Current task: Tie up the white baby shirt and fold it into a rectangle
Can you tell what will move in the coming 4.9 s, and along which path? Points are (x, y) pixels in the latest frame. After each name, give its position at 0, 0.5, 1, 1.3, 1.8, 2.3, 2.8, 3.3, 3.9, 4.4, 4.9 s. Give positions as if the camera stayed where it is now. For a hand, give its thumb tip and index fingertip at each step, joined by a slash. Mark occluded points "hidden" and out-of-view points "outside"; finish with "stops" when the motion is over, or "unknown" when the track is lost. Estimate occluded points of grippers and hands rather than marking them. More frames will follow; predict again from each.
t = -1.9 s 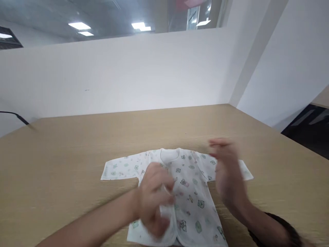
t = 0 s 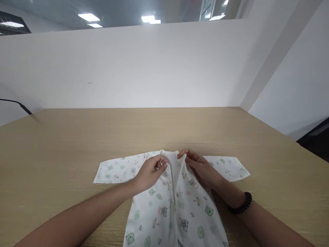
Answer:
white printed baby shirt: (174, 198) (173, 196) (173, 195) (173, 195) (174, 196) (168, 194) (172, 196) stops
left hand: (168, 164)/(168, 167) (169, 165)/(169, 166) (172, 167)/(171, 172) (171, 169)/(170, 173) (167, 169)/(167, 170) (164, 175)/(168, 172) (164, 186)/(169, 185) (168, 183)/(168, 186) (174, 187)/(170, 187) (176, 187)/(170, 188) (172, 187)/(170, 184)
right hand: (183, 157)/(181, 159) (174, 166)/(174, 169) (173, 169)/(172, 172) (176, 171)/(171, 173) (172, 172)/(172, 174) (177, 197)/(172, 196) (175, 188)/(183, 192) (182, 201)/(186, 206) (176, 187)/(176, 193) (173, 190)/(175, 193) (177, 185)/(176, 189)

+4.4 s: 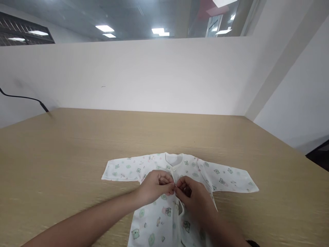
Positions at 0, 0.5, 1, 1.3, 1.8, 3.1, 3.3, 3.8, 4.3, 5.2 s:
white printed baby shirt: (174, 198) (175, 197) (174, 192) (174, 190) (175, 191) (174, 189) (175, 189) (175, 189) (174, 188) (174, 186)
left hand: (180, 187)/(174, 188) (176, 187)/(173, 184) (171, 181)/(176, 181) (169, 181)/(175, 181) (172, 202)/(173, 200) (174, 194)/(174, 202) (176, 196)/(173, 203) (174, 196)/(172, 201) (176, 196)/(172, 200) (170, 194)/(181, 181)
right hand: (176, 190)/(178, 193) (180, 186)/(179, 190) (179, 193)/(176, 177) (183, 196)/(179, 192) (185, 198)/(183, 202) (179, 198)/(177, 202) (180, 198)/(179, 203) (180, 195)/(180, 201) (178, 199)/(179, 200) (174, 245)/(184, 234)

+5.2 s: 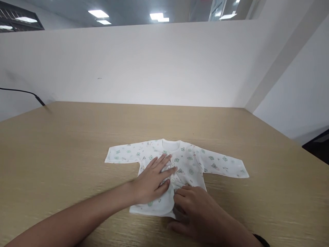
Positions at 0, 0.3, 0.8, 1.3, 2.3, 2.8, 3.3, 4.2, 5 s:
white printed baby shirt: (172, 175) (171, 176) (171, 177) (171, 177) (172, 179) (171, 181) (172, 154) (169, 165) (171, 174)
left hand: (168, 182)/(179, 170) (168, 188)/(177, 167) (171, 194)/(174, 163) (170, 193)/(177, 167) (158, 155)/(158, 143) (134, 155)/(133, 151) (126, 136)/(131, 136) (127, 169)/(132, 161) (151, 167)/(150, 144)
right hand: (170, 226)/(181, 217) (180, 215)/(188, 215) (195, 211)/(198, 218) (179, 226)/(172, 217) (184, 183)/(177, 183) (215, 160)/(208, 155) (229, 158)/(217, 147) (212, 171)/(207, 166) (213, 180)/(215, 181)

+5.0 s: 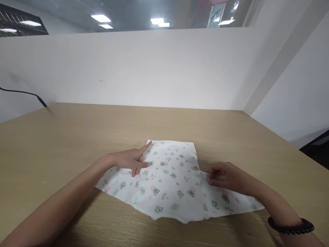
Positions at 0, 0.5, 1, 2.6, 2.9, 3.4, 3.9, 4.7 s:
left hand: (151, 168)/(150, 146) (114, 172)/(114, 165) (113, 170)/(114, 164) (147, 175)/(151, 171) (146, 177)/(144, 175) (174, 217)/(185, 188) (160, 203)/(170, 187) (141, 212)/(138, 213)
right hand: (211, 181)/(214, 182) (229, 182)/(237, 178) (240, 168)/(245, 171) (178, 195)/(174, 184) (183, 210)/(177, 208) (193, 176)/(188, 173) (194, 177)/(195, 176) (205, 209)/(204, 210)

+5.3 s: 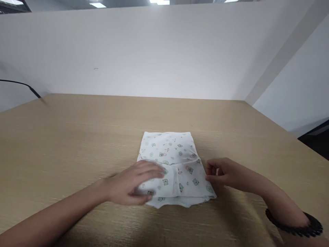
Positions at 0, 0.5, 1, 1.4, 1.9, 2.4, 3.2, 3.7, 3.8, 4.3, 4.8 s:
white printed baby shirt: (170, 165) (170, 166) (165, 171) stops
left hand: (151, 197)/(166, 178) (147, 165)/(154, 159) (156, 177)/(157, 175) (153, 166)/(151, 168) (155, 164)/(158, 164) (146, 159)/(149, 154) (147, 160)/(147, 157) (149, 165)/(150, 162) (150, 165)/(152, 163) (150, 179)/(160, 167) (152, 196)/(167, 183)
right hand: (208, 179)/(212, 181) (205, 193)/(208, 184) (189, 197)/(183, 191) (178, 199)/(184, 199) (170, 197)/(173, 205) (166, 196)/(166, 201) (176, 176)/(173, 158) (171, 190)/(161, 171) (174, 181)/(164, 172) (177, 182)/(172, 189) (172, 192)/(180, 205)

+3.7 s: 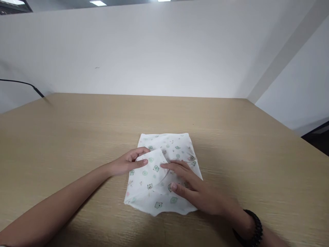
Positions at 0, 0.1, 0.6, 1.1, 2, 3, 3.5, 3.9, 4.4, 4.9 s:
white printed baby shirt: (166, 170) (165, 170) (165, 170) (166, 170) (166, 170) (170, 161) (170, 164) (170, 176) (172, 162) (170, 159)
left hand: (150, 162)/(151, 160) (150, 163)/(152, 161) (150, 176)/(160, 164) (152, 192)/(167, 180) (131, 213)/(145, 199) (147, 178)/(151, 175) (144, 185)/(153, 181) (143, 185)/(152, 190) (150, 156)/(153, 149) (149, 155)/(146, 145)
right hand: (170, 186)/(161, 168) (173, 178)/(164, 169) (176, 179)/(172, 186) (171, 189)/(179, 201) (197, 222)/(194, 200) (193, 170)/(193, 170) (212, 195)/(204, 191) (211, 198)/(203, 194) (196, 155)/(191, 152) (194, 150)/(196, 148)

